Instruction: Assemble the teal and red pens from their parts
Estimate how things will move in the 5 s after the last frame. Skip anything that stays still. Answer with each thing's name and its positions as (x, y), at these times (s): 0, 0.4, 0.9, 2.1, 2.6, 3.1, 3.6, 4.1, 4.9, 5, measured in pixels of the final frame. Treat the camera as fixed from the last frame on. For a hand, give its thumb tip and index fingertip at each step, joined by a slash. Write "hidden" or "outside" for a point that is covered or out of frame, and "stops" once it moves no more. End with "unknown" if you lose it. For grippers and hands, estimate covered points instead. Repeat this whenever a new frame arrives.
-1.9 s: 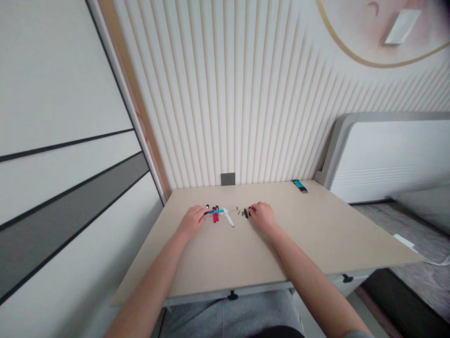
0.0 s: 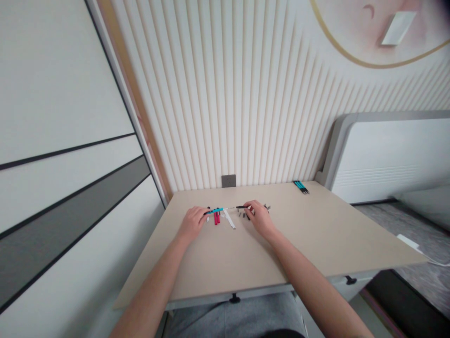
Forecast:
teal pen barrel: (214, 211) (216, 212) (216, 213) (224, 218) stops
black pen grip section: (242, 207) (241, 208) (241, 209) (236, 216) stops
left hand: (208, 216)/(211, 213) (209, 216)/(212, 213) (210, 217)/(213, 214) (216, 221)/(217, 219) (216, 221)/(217, 219) (216, 221)/(216, 219) stops
right hand: (247, 210)/(244, 208) (246, 211)/(242, 209) (245, 211)/(242, 210) (239, 214)/(238, 220) (238, 215)/(234, 214) (236, 217)/(235, 218) (235, 220)/(233, 216) (238, 216)/(237, 222) (241, 211)/(238, 213) (249, 203)/(245, 204)

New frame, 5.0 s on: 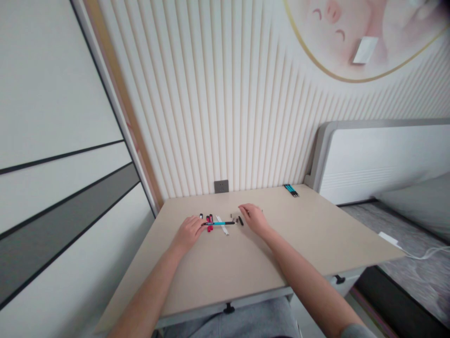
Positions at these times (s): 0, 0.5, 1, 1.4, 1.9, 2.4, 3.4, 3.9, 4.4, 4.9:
small metal pen tip: hidden hidden (254, 212) (239, 219) (240, 224) (240, 223) (240, 222) (242, 226) hidden hidden
right hand: (242, 208)/(238, 209) (266, 212)/(261, 207) (254, 211)/(253, 211) (241, 222)/(240, 221) (240, 224)/(238, 223) (241, 220)/(243, 232) (241, 223)/(240, 224) (242, 221)/(245, 235) (239, 226)/(235, 224) (239, 225)/(235, 223)

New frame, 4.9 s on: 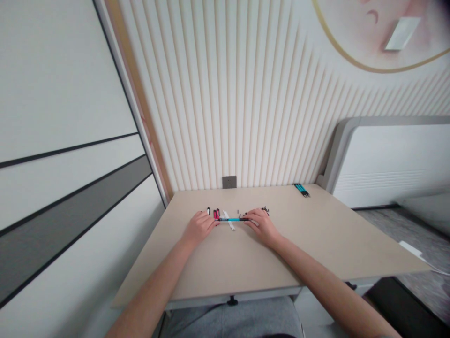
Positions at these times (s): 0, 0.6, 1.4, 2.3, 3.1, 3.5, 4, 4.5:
teal pen barrel: (231, 220) (231, 220) (232, 222) (307, 187) stops
black pen grip section: (244, 220) (244, 221) (242, 223) (313, 191) (310, 193) (309, 193) hidden hidden
left hand: (218, 223)/(212, 227) (220, 224)/(213, 227) (218, 221)/(219, 219) (216, 219)/(219, 219) (216, 220)/(220, 220) (212, 217)/(214, 213) (211, 223)/(211, 211) (204, 218)/(205, 210)
right hand: (246, 222)/(242, 220) (244, 223)/(242, 221) (245, 226)/(240, 224) (315, 191)/(316, 194) (312, 194)/(312, 195) (315, 193)/(314, 193) (269, 198)/(266, 197) (266, 208)/(262, 208)

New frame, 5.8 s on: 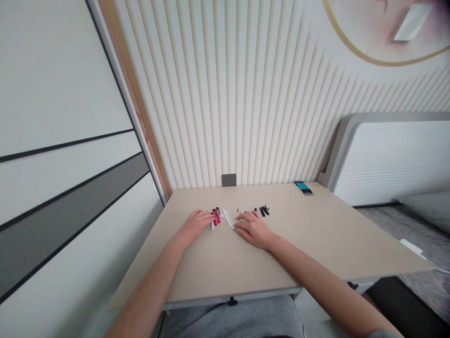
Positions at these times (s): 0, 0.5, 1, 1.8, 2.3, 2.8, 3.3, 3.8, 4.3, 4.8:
white pen barrel: (212, 223) (215, 227) (216, 220) (216, 216) (220, 219) (219, 220) (219, 218) (216, 214) (217, 219) (216, 215)
white ink refill: hidden hidden hidden hidden hidden hidden (230, 222) (230, 220) (233, 216) (236, 209)
right hand: (238, 230)/(234, 229) (244, 219)/(242, 218) (233, 226)/(231, 223) (230, 215)/(228, 218) (229, 220)/(226, 217) (227, 220)/(225, 219) (228, 218)/(225, 216) (236, 223)/(237, 227) (242, 221)/(240, 223) (245, 212)/(243, 213)

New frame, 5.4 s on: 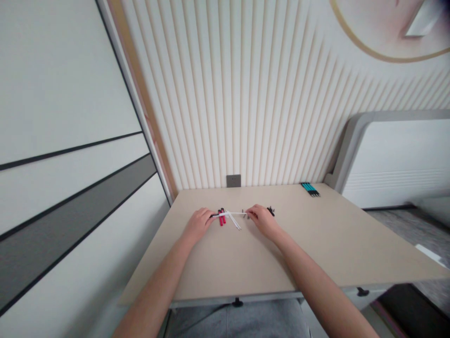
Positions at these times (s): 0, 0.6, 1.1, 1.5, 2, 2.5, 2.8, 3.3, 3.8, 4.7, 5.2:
right hand: (249, 213)/(246, 216) (244, 217)/(240, 219) (241, 218)/(239, 215) (240, 217)/(239, 216) (249, 209)/(244, 210) (250, 217)/(249, 216) (251, 215)/(250, 215) (246, 210)/(247, 210) (244, 212)/(245, 212) (253, 208)/(253, 215) (256, 214)/(257, 216)

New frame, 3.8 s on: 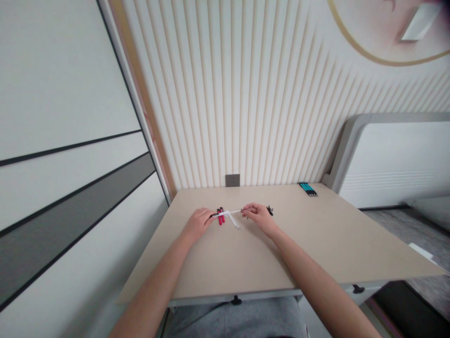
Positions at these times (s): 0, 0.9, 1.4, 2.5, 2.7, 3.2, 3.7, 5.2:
black pen grip section: hidden hidden (256, 213) (250, 205) (248, 206) (247, 208) (247, 208) (245, 212)
right hand: (243, 212)/(244, 211) (252, 208)/(252, 214) (255, 214)/(256, 216) (248, 208)/(246, 201) (247, 208)/(246, 204) (246, 211)/(245, 208) (246, 211)/(244, 208) (245, 214)/(243, 212)

